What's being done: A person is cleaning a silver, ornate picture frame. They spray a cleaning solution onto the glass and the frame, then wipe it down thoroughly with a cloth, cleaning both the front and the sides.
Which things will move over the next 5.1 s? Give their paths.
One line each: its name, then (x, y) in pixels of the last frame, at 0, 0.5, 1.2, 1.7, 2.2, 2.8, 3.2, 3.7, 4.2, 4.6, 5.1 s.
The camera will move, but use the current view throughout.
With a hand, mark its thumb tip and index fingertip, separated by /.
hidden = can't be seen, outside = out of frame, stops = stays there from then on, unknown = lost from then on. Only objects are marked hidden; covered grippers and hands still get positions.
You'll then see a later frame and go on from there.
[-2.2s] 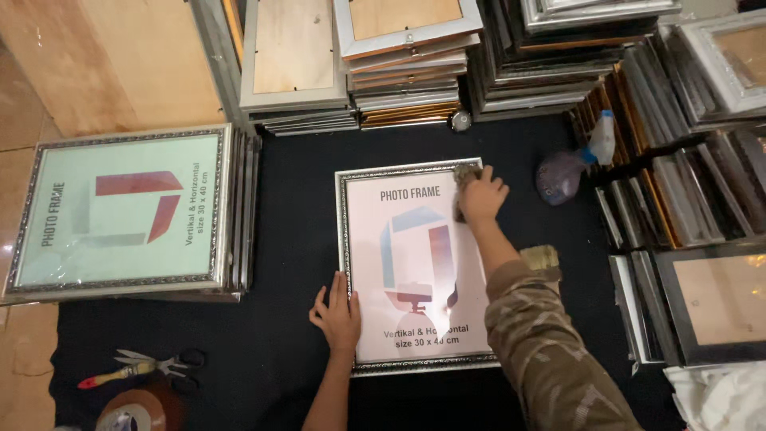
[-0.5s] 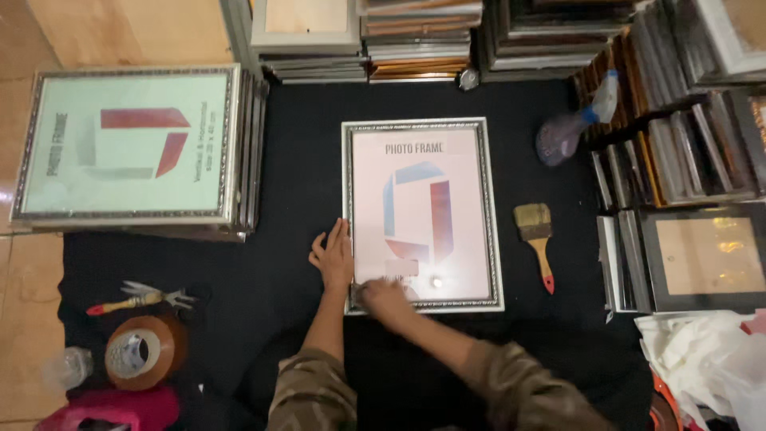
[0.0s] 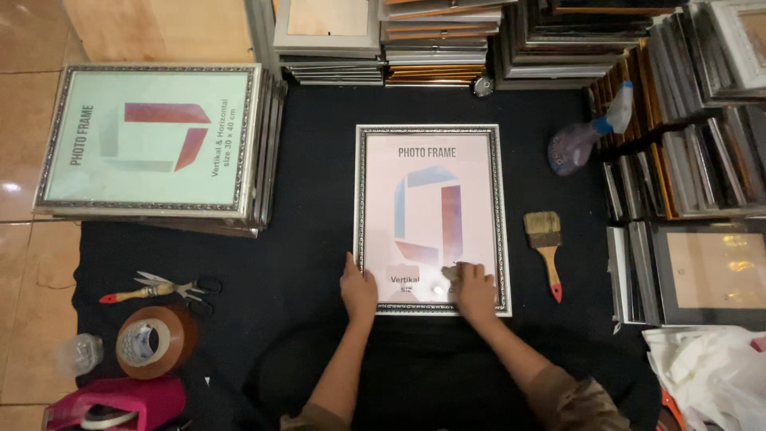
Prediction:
silver ornate picture frame with pink insert: (431, 219) (431, 219) (433, 213) (431, 210) (432, 211) (441, 226) (438, 233) (436, 230) (432, 228) stops
small grey-brown wiping cloth: (455, 278) (435, 275) (354, 199) (352, 191) (352, 250) (362, 173) (358, 144) (357, 196) (385, 118) (433, 124) (436, 121)
left hand: (366, 272)/(350, 253) (354, 251)/(358, 249) (339, 242)/(364, 226) (338, 239)/(357, 221) (331, 231)/(360, 227) (381, 260)/(371, 239) (382, 236)/(367, 221) (377, 239)/(364, 223) (376, 233)/(360, 218) (375, 230)/(359, 213) (373, 224)/(357, 207)
right hand: (459, 283)/(463, 274) (438, 278)/(441, 272) (358, 204)/(356, 195) (359, 190)/(362, 190) (357, 246)/(362, 244) (361, 181)/(364, 174) (355, 150)/(359, 138) (356, 202)/(362, 190) (388, 128)/(386, 118) (435, 126)/(431, 124) (437, 128)/(439, 129)

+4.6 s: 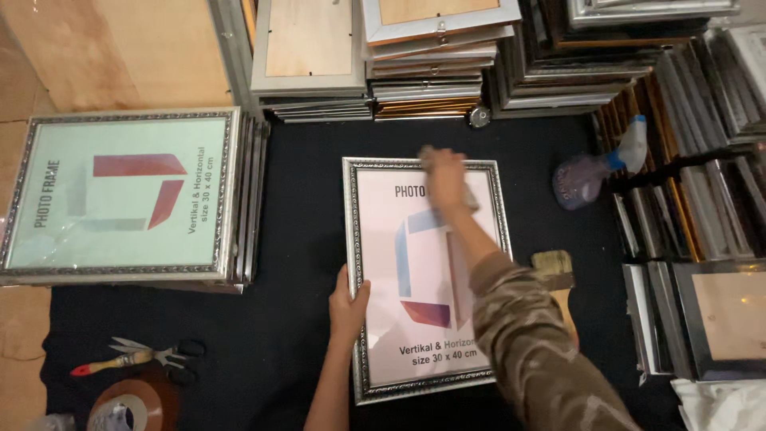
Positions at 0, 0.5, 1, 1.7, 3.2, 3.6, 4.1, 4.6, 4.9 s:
silver ornate picture frame with pink insert: (431, 275) (429, 273) (430, 270) (433, 274) (420, 255) stops
small grey-brown wiping cloth: (427, 159) (431, 157) (487, 177) (492, 175) (511, 353) (486, 347) (405, 365) (405, 356) (391, 362)
left hand: (370, 280)/(352, 261) (367, 275)/(350, 255) (365, 275)/(347, 256) (369, 278)/(349, 254) (357, 262)/(339, 244) stops
right hand: (430, 162)/(425, 160) (432, 164)/(434, 164) (493, 163)/(498, 160) (494, 174)/(499, 168) (510, 339)/(519, 334) (493, 376)/(489, 356) (360, 388)/(353, 381) (372, 387)/(363, 384) (389, 383)/(381, 378)

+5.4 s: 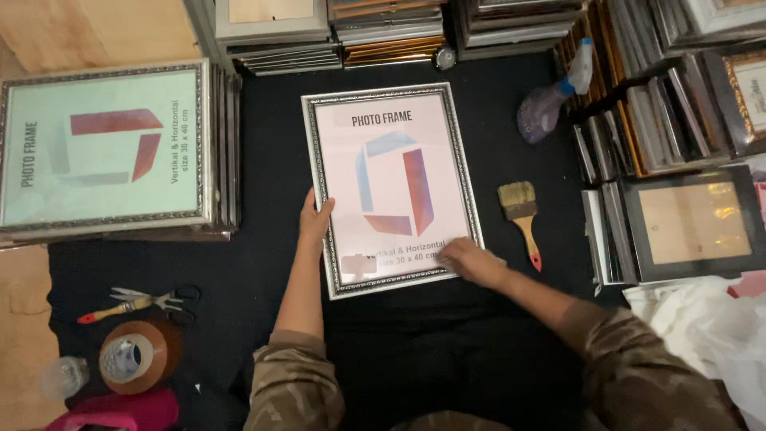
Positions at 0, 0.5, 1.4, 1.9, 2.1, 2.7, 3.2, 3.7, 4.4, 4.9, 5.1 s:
small grey-brown wiping cloth: (445, 257) (372, 271) (411, 274) (468, 202) (457, 200) (455, 198) (454, 211) (453, 222) (457, 232) (326, 196) (325, 264)
left hand: (334, 193)/(316, 182) (334, 196)/(316, 185) (334, 194)/(317, 181) (334, 202)/(321, 190) (338, 221)/(320, 198) (336, 219)/(319, 195) (336, 218)/(318, 193) (336, 218)/(319, 194) (335, 217)/(319, 194) (276, 209)/(320, 193) (266, 214)/(322, 193)
right hand: (442, 263)/(434, 255) (375, 286)/(369, 276) (395, 267)/(395, 265) (469, 187)/(468, 181) (442, 224)/(449, 198) (458, 211)/(451, 197) (456, 224)/(449, 216) (456, 239)/(450, 228) (450, 239)/(451, 230) (321, 220)/(322, 217) (314, 279)/(315, 262)

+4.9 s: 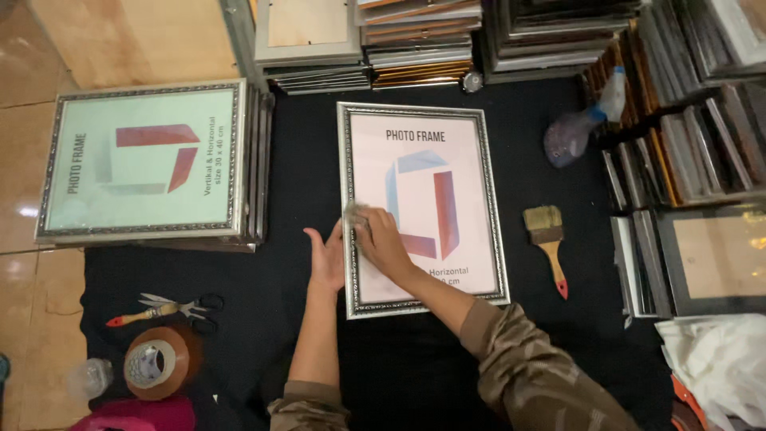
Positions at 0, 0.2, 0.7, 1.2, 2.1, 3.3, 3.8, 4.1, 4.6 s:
silver ornate picture frame with pink insert: (421, 210) (423, 208) (423, 207) (426, 210) (431, 221) (443, 212) (427, 217) (438, 221) (426, 231)
small grey-brown wiping cloth: (354, 215) (351, 283) (342, 169) (346, 212) (341, 115) (466, 90) (433, 99) (352, 124) hidden
left hand: (305, 227)/(347, 212) (296, 231)/(350, 212) (297, 236)/(352, 212) (303, 241)/(352, 220) (378, 260)/(356, 228) (374, 257)/(353, 229) (339, 136)/(334, 151) (348, 123)/(341, 138) (340, 141)/(332, 158)
right hand: (348, 239)/(349, 236) (340, 298)/(341, 281) (336, 183)/(339, 172) (349, 223)/(348, 213) (338, 122)/(339, 114) (462, 74)/(470, 81) (425, 84)/(446, 85) (346, 96)/(362, 96) (473, 87)/(479, 102)

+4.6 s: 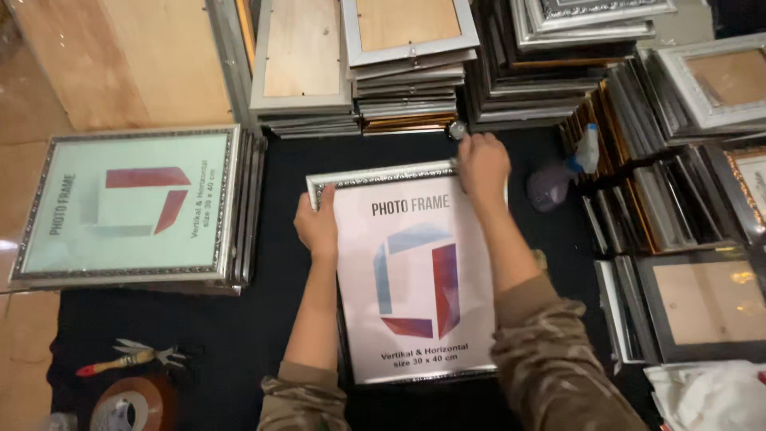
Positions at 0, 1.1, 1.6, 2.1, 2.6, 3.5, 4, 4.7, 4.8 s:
silver ornate picture frame with pink insert: (414, 275) (418, 279) (418, 281) (418, 287) (417, 283) (402, 248) (408, 256) stops
small grey-brown wiping cloth: hidden hidden (517, 184) (514, 182) (510, 208) (500, 224) (464, 197) hidden hidden
left hand: (331, 187)/(323, 203) (332, 185)/(322, 205) (335, 188)/(326, 205) (332, 195)/(324, 213) (331, 195)/(325, 211) (273, 235)/(283, 237) (276, 270)/(255, 288) (281, 199)/(292, 210) (279, 207)/(290, 220)
right hand: (457, 141)/(463, 153) (406, 166)/(410, 169) (517, 194)/(521, 193) (519, 171)/(520, 176) (513, 178)/(511, 192) (488, 239)/(494, 214) (465, 214)/(460, 187) (310, 195)/(326, 194) (339, 197)/(348, 198)

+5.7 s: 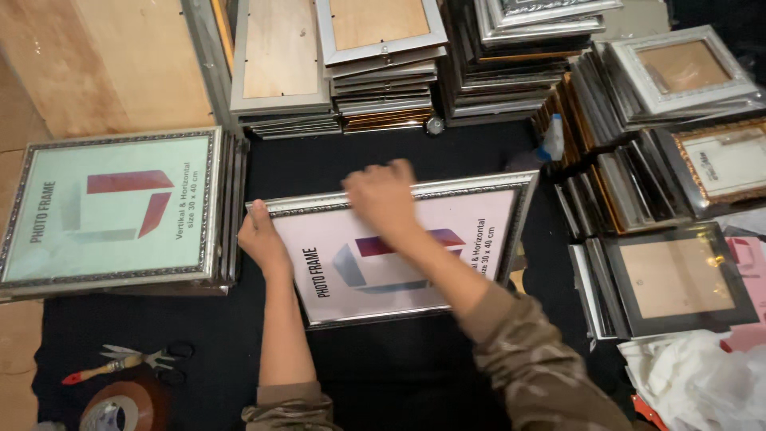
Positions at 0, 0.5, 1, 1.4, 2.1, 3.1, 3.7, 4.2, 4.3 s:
silver ornate picture frame with pink insert: (396, 251) (396, 253) (395, 256) (396, 257) (395, 255) (382, 242) (408, 251) (394, 267) (394, 268)
small grey-brown wiping cloth: hidden hidden (517, 163) (535, 188) (505, 227) (490, 243) (465, 175) (416, 181) (403, 180)
left hand: (257, 206)/(271, 216) (257, 205)/(271, 215) (260, 210)/(273, 218) (262, 210)/(274, 218) (261, 208)/(273, 214) (246, 217)/(251, 220) (296, 332)/(300, 323) (308, 163)/(315, 179) (307, 164)/(313, 178)
right hand: (350, 189)/(359, 189) (447, 165)/(452, 179) (539, 156)/(536, 159) (572, 183)/(557, 182) (532, 206)/(528, 204) (500, 211)/(501, 221) (461, 144)/(472, 166) (404, 156)/(419, 165) (388, 151)/(403, 161)

